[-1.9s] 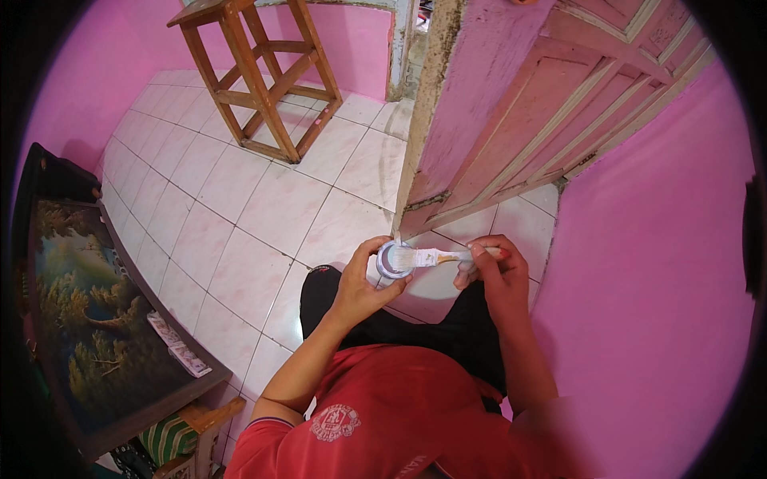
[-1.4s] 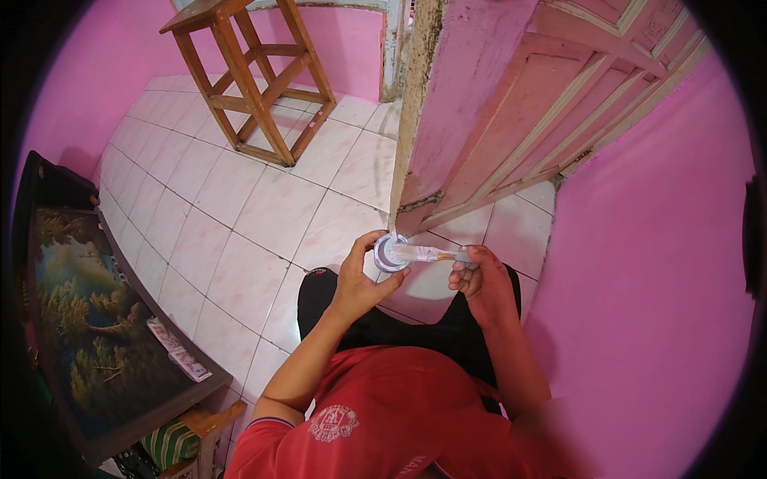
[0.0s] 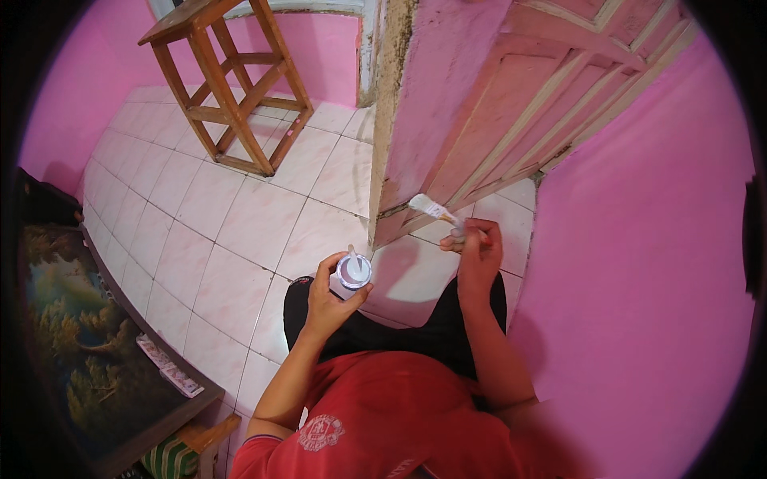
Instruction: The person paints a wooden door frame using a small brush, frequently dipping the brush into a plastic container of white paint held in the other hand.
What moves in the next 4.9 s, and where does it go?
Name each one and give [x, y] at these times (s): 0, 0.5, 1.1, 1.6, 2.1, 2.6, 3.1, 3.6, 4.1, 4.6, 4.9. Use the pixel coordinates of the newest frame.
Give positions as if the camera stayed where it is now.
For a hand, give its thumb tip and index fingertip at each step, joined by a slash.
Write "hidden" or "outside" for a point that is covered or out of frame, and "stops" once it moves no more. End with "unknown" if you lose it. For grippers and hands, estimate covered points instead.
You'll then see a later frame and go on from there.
small paintbrush: [448, 217] [465, 201] [506, 140] [485, 147] [476, 158] [433, 226] [431, 216] [432, 199] [405, 231] [406, 233] [408, 213]
plastic paint container with stirrer: [351, 274] [351, 279] [351, 280] hidden hidden hidden [348, 285] [348, 286] [348, 286] [348, 288] [344, 291]
right hand: [471, 222]/[467, 221] [492, 213]/[483, 208] [535, 173]/[526, 158] [489, 156]/[496, 149] [486, 157]/[491, 159] [439, 228]/[443, 227] [437, 223]/[441, 220] [436, 209]/[440, 206] [414, 249]/[415, 227] [419, 257]/[415, 234] [414, 241]/[410, 214]

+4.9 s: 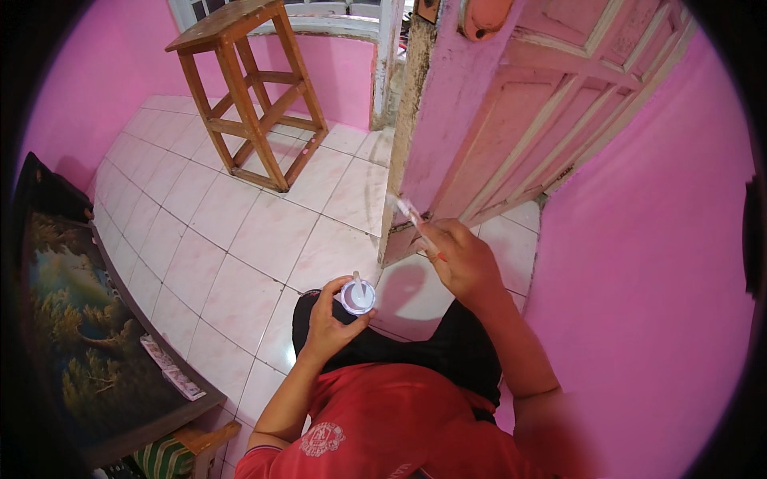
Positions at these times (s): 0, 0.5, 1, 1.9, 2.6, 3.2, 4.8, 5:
small paintbrush: [419, 225] [421, 234] [415, 240] [442, 213] [475, 179] [484, 163] [460, 201] [476, 207]
right hand: [424, 251]/[422, 226] [424, 252]/[423, 231] [422, 258]/[420, 239] [449, 238]/[446, 215] [486, 211]/[485, 183] [502, 199]/[498, 171] [469, 227]/[466, 205] [486, 233]/[484, 211]

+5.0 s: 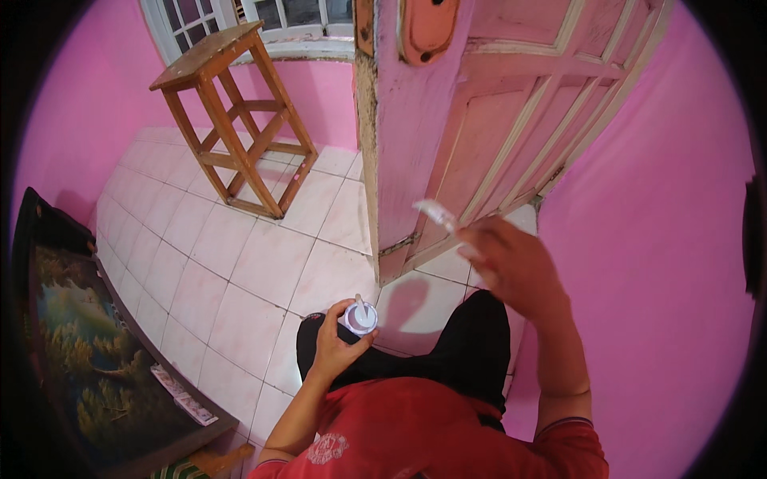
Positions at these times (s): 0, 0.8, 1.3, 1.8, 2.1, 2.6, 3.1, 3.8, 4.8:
small paintbrush: [454, 228] [553, 101] [436, 258] [430, 277] [411, 267] [407, 268] [423, 265] [436, 263] [384, 318]
plastic paint container with stirrer: [358, 320] [360, 319] [359, 322] [358, 327] [359, 334] [364, 344] [351, 341] [340, 334] [350, 322]
left hand: [376, 333]/[353, 302] [378, 333]/[355, 299] [375, 336]/[353, 304] [375, 341]/[352, 310] [375, 349]/[352, 318] [379, 356]/[357, 327] [368, 352]/[342, 325] [357, 342]/[332, 319] [365, 328]/[343, 304]
right hand: [467, 252]/[463, 230] [567, 139]/[574, 108] [446, 273]/[446, 256] [436, 281]/[435, 275] [421, 270]/[417, 266] [423, 268]/[418, 265] [439, 274]/[431, 275] [452, 274]/[445, 271] [398, 325]/[396, 315]

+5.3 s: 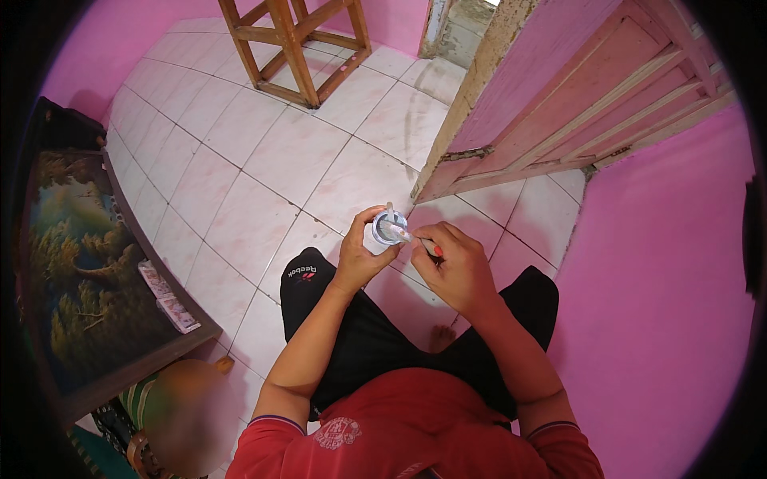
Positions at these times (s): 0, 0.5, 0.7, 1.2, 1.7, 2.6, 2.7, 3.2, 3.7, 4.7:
small paintbrush: [412, 238] [434, 231] [439, 230] [444, 234] [475, 223] [453, 209] [456, 207] [448, 211] [438, 212] [434, 215]
plastic paint container with stirrer: [386, 231] [386, 230] [387, 225] [394, 225] [380, 208] [362, 210] stops
left hand: [399, 246]/[382, 209] [403, 243]/[383, 207] [404, 240]/[385, 203] [411, 236]/[393, 202] [398, 219]/[377, 188] [378, 224]/[355, 196] unknown
right hand: [416, 245]/[419, 235] [450, 231]/[446, 228] [465, 227]/[457, 224] [473, 240]/[462, 240] [489, 234]/[485, 237] [457, 206]/[452, 215] [462, 204]/[456, 215] [449, 210]/[444, 219] [440, 214]/[433, 225] [440, 215]/[433, 226]

